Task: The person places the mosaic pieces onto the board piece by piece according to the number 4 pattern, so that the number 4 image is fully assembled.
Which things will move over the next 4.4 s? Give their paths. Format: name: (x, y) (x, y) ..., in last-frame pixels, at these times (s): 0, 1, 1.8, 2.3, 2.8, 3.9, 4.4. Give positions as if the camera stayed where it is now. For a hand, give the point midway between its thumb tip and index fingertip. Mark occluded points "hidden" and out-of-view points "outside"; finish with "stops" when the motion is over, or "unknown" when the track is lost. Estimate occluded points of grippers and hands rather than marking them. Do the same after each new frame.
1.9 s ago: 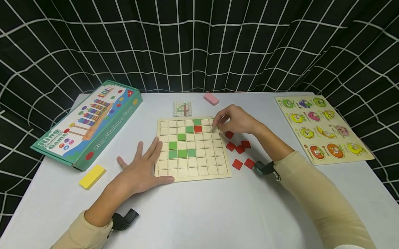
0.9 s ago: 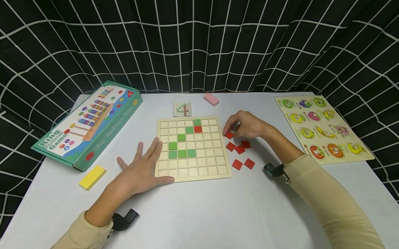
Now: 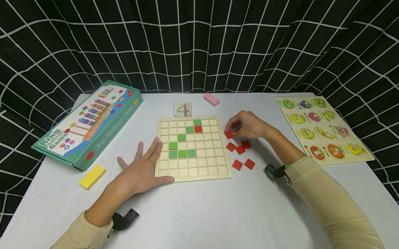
red square mosaic tile: (229, 135) (221, 132) (203, 135) (199, 136) stops
right hand: (233, 134) (225, 133) (208, 136) (203, 137) (202, 138) (215, 137) (228, 141)

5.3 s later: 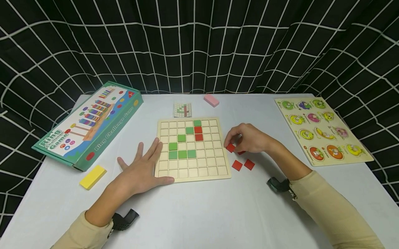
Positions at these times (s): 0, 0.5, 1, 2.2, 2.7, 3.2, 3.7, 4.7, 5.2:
red square mosaic tile: (230, 147) (230, 145) (224, 141) (202, 144) stops
right hand: (233, 149) (233, 146) (226, 142) (207, 145) (205, 146) (204, 146) (208, 145) (242, 150) (245, 152)

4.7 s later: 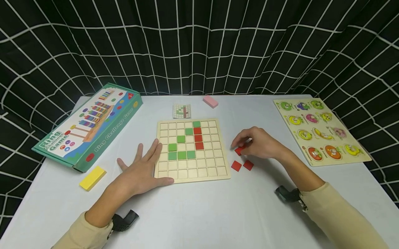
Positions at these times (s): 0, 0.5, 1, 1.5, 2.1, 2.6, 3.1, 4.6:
red square mosaic tile: (239, 151) (240, 151) (238, 150) (232, 147) (222, 149) (211, 152) (202, 154) (200, 154)
right hand: (241, 150) (244, 152) (242, 150) (238, 148) (226, 150) (216, 153) (208, 156) (207, 154)

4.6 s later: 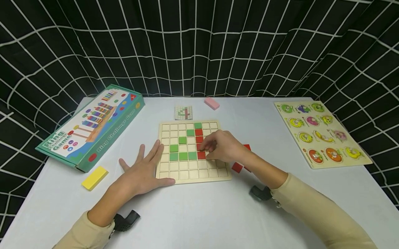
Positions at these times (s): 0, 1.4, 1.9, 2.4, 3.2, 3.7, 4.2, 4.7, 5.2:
red square mosaic tile: (247, 147) (247, 147) (246, 147) (246, 147) (238, 146) (230, 149) (221, 154) (212, 160) (205, 163)
right hand: (209, 155) (247, 147) (250, 148) (251, 148) (243, 147) (235, 149) (226, 156) (218, 162) (211, 164)

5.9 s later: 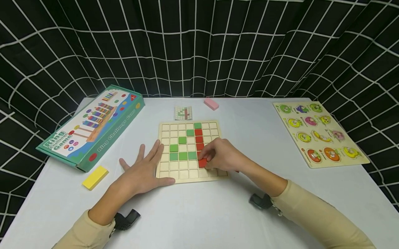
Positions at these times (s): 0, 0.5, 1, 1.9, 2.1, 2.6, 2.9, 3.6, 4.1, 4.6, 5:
red square mosaic tile: (237, 168) (237, 168) (237, 168) (237, 168) (237, 168) (237, 168) (237, 167) (236, 166) (233, 162) (227, 161) (221, 164)
right hand: (207, 165) (207, 166) (210, 160) (232, 158) (236, 161) (241, 167) (241, 168) (240, 167) (237, 162) (232, 163) (225, 166)

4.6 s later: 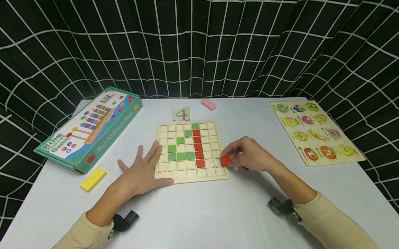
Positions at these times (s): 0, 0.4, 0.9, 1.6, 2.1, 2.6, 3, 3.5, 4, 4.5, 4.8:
red square mosaic tile: (225, 160) (218, 164) (211, 167) (204, 171) stops
right hand: (230, 162) (223, 166) (217, 169) (209, 173) (208, 174) (207, 174) (209, 169) (221, 162) (240, 160) (250, 163) (251, 166)

